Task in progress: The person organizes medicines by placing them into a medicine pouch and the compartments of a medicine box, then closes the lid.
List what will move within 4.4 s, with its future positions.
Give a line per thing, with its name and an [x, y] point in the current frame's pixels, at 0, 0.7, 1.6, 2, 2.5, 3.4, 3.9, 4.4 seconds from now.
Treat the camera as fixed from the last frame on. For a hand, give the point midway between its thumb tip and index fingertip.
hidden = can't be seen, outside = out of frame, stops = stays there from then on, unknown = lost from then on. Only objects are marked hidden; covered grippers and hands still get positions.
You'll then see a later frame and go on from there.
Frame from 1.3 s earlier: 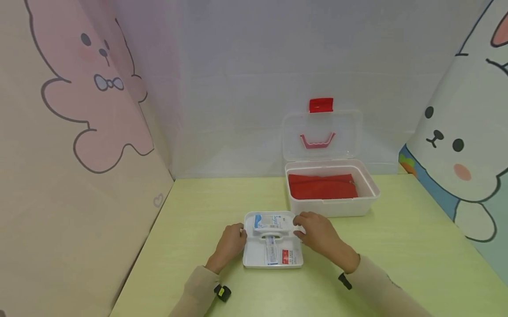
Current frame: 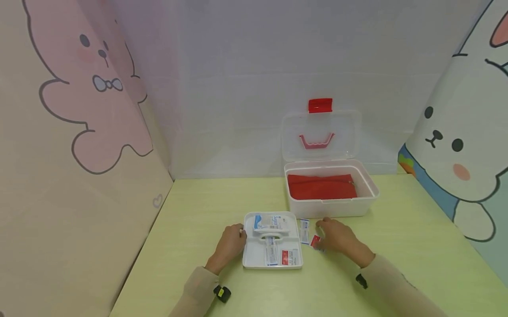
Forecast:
red and white alcohol pad packet: [317, 242] [320, 241] [323, 229] [295, 229] [268, 236] [254, 256] stops
right hand: [316, 238] [319, 241] [320, 221] [293, 222] [267, 230] [254, 250] [254, 248] [267, 233]

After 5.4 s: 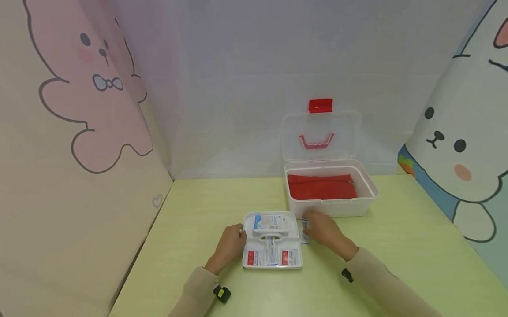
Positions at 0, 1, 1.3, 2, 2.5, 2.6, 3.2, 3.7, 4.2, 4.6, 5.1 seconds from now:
blue and white adhesive bandage packet: [304, 232] [305, 238] [304, 241] [309, 223] [292, 226] [289, 228] [277, 241] [273, 251] stops
right hand: [303, 226] [306, 232] [305, 235] [311, 212] [294, 216] [290, 218] [275, 233] [271, 245] [271, 244] [276, 237] [295, 231]

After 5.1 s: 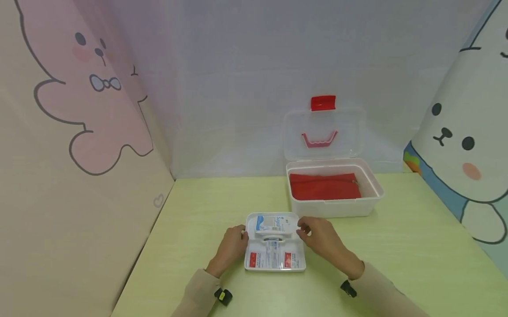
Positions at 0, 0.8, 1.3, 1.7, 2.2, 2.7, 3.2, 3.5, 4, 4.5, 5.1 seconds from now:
red and white alcohol pad packet: [257, 260] [260, 264] [278, 275] [296, 283] [317, 292] [327, 291] [327, 288] [327, 288] [327, 288] [328, 287] [333, 277]
blue and white adhesive bandage packet: [273, 254] [277, 258] [292, 265] [307, 268] [321, 272] [322, 268] [321, 266] [321, 266] [321, 266] [321, 265] [325, 252]
white compartment tray: [274, 242] [277, 247] [291, 253] [301, 258] [307, 265] [307, 267] [308, 267] [308, 267] [308, 267] [307, 267] [310, 255]
left hand: [247, 233] [249, 239] [255, 255] [265, 268] [282, 291] [301, 311] [296, 290] [274, 260] [272, 257] [272, 258] [272, 248]
right hand: [297, 232] [306, 247] [317, 245] [322, 239] [317, 234] [305, 234] [311, 229] [329, 241] [335, 256] [333, 257] [339, 242]

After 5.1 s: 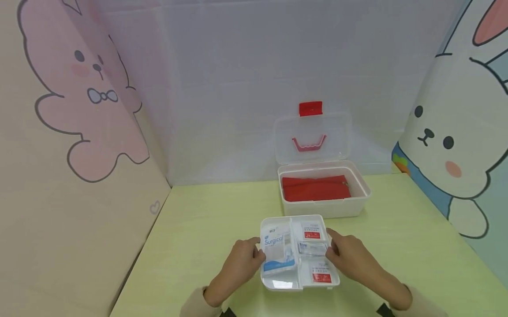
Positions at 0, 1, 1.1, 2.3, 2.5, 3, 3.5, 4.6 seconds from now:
red and white alcohol pad packet: [321, 273] [329, 202] [329, 198] [325, 186] [325, 187] [325, 190] [324, 193] [325, 195]
blue and white adhesive bandage packet: [313, 249] [322, 184] [322, 180] [320, 173] [319, 176] [320, 178] [320, 183] [320, 183]
white compartment tray: [298, 252] [307, 186] [307, 184] [307, 175] [307, 177] [308, 179] [307, 183] [307, 183]
left hand: [262, 248] [274, 187] [275, 184] [281, 175] [280, 178] [280, 179] [280, 183] [272, 176]
right hand: [327, 240] [336, 177] [336, 174] [330, 167] [329, 169] [329, 173] [331, 180] [350, 166]

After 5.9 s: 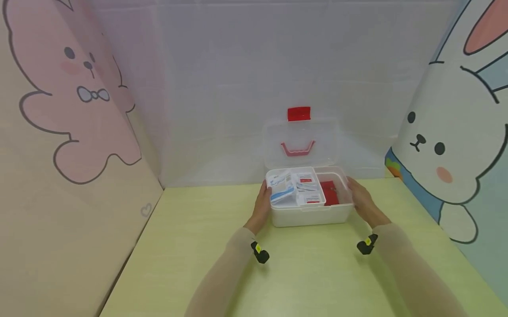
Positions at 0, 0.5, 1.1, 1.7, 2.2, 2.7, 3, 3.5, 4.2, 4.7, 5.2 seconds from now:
red and white alcohol pad packet: [312, 199] [299, 201] [286, 205] [284, 212] [286, 222] [287, 232] [287, 236] stops
blue and white adhesive bandage packet: [308, 188] [295, 190] [282, 193] [280, 200] [281, 208] [283, 216] stops
white compartment tray: [295, 188] [283, 189] [269, 192] [267, 198] [268, 208] [268, 216] [268, 219] stops
white medicine box with clear lid and red latch: [310, 195] [297, 198] [285, 200] [283, 206] [285, 216] [287, 224] [287, 227] stops
left hand: [265, 183] [253, 185] [241, 187] unknown
right hand: [348, 178] [337, 181] [323, 185] [323, 190] [326, 200] [329, 208] [330, 212] [334, 195] [318, 184] [317, 182] [316, 177]

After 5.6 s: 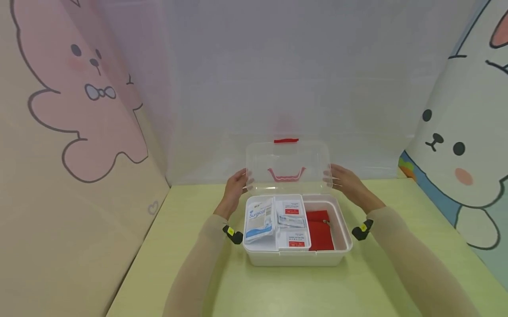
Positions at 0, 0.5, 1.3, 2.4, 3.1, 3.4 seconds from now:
left hand: [247, 172] [245, 166] [243, 163] [241, 179] [250, 196] [251, 203]
right hand: [327, 169] [330, 161] [333, 160] [341, 177] [341, 195] [340, 202]

